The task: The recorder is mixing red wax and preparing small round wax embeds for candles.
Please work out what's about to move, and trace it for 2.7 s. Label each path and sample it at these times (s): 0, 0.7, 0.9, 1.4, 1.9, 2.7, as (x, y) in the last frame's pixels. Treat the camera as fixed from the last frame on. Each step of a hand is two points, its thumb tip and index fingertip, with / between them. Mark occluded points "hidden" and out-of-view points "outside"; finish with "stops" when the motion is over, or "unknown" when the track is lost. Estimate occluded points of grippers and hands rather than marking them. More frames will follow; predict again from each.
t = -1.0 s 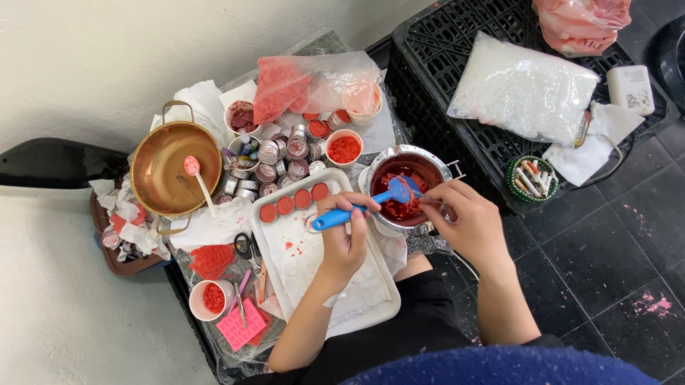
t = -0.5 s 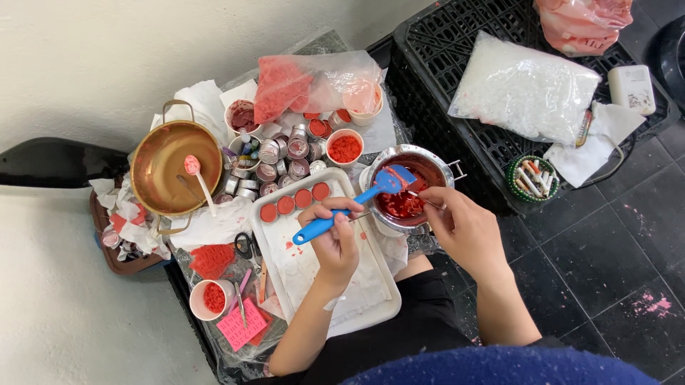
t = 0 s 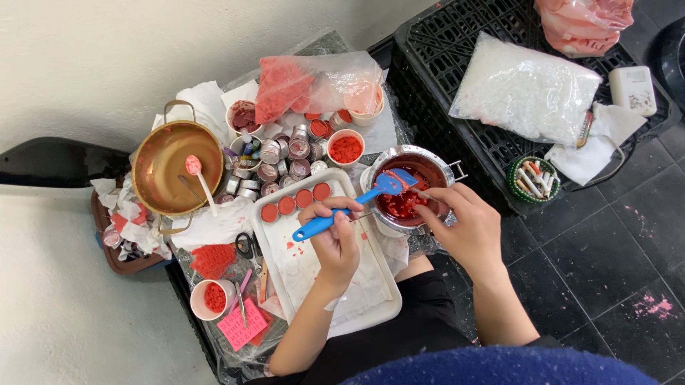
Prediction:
blue silicone spatula: (356, 202) (356, 207) (357, 209) (358, 209) (346, 209) (360, 188)
thin scraping stick: (412, 189) (403, 184) (403, 186) (403, 186) (419, 187) (433, 182)
left hand: (343, 213)/(330, 211) (345, 214)/(334, 211) (347, 216)/(337, 213) (346, 218)/(338, 214) (330, 218)/(318, 213) (352, 192)/(344, 179)
right hand: (418, 205)/(425, 191) (409, 200)/(415, 185) (410, 201)/(413, 187) (415, 197)/(414, 187) (423, 195)/(426, 184) (435, 187)/(435, 178)

